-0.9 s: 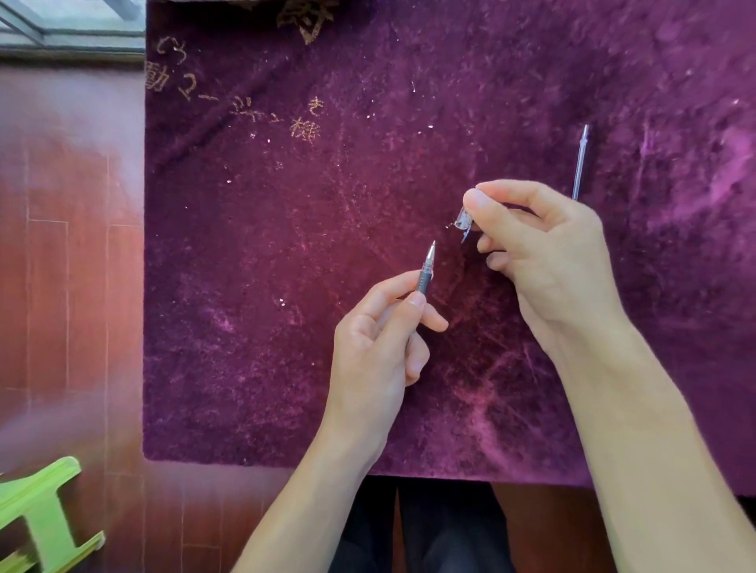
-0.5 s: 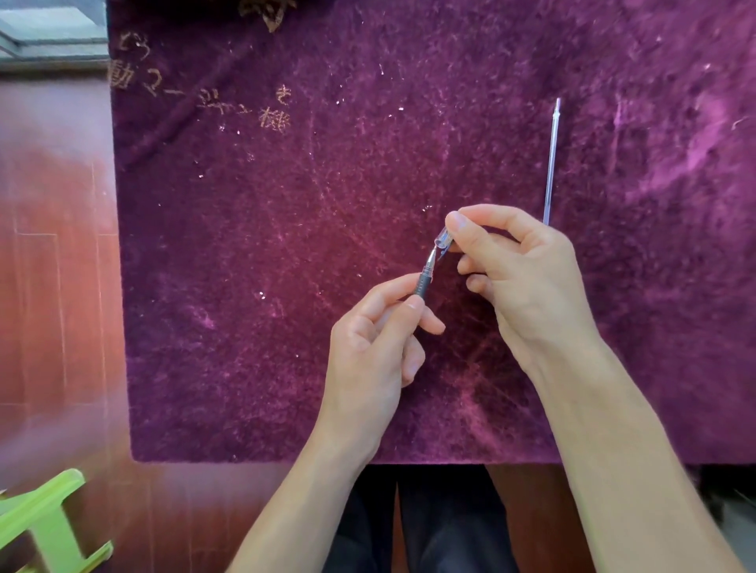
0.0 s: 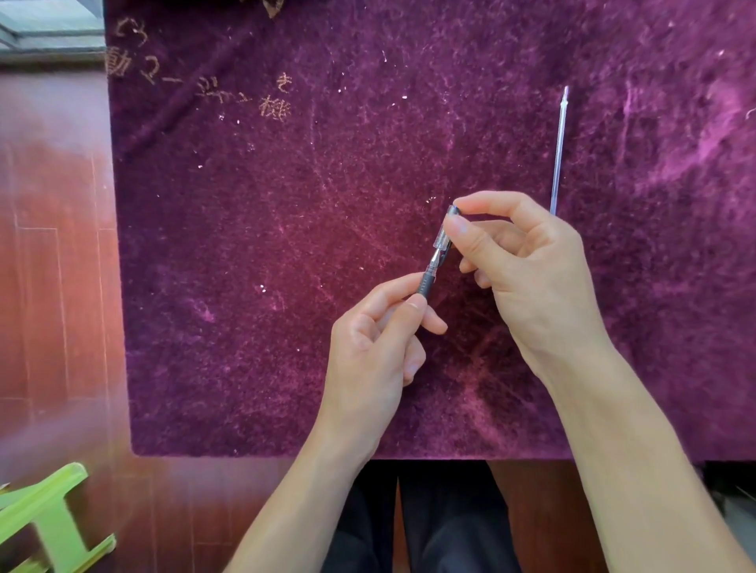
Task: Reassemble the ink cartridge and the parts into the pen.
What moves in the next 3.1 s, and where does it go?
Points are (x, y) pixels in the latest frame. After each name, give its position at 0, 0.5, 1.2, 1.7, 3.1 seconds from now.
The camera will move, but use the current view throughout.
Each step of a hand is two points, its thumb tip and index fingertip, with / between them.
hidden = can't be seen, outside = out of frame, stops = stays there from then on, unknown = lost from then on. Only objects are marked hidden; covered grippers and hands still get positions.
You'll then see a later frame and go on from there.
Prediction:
pen body with black grip: (425, 286) (417, 281) (425, 292) (438, 282) (436, 167)
clear pen cap: (446, 229) (431, 240) (436, 248) (447, 231) (445, 88)
left hand: (413, 302)/(430, 279) (404, 294)/(423, 270) (417, 308)/(429, 287) (445, 293)/(444, 266) (435, 186)/(403, 175)
right hand: (455, 224)/(459, 213) (444, 242)/(444, 221) (447, 250)/(440, 227) (455, 228)/(445, 208) (611, 379)/(595, 390)

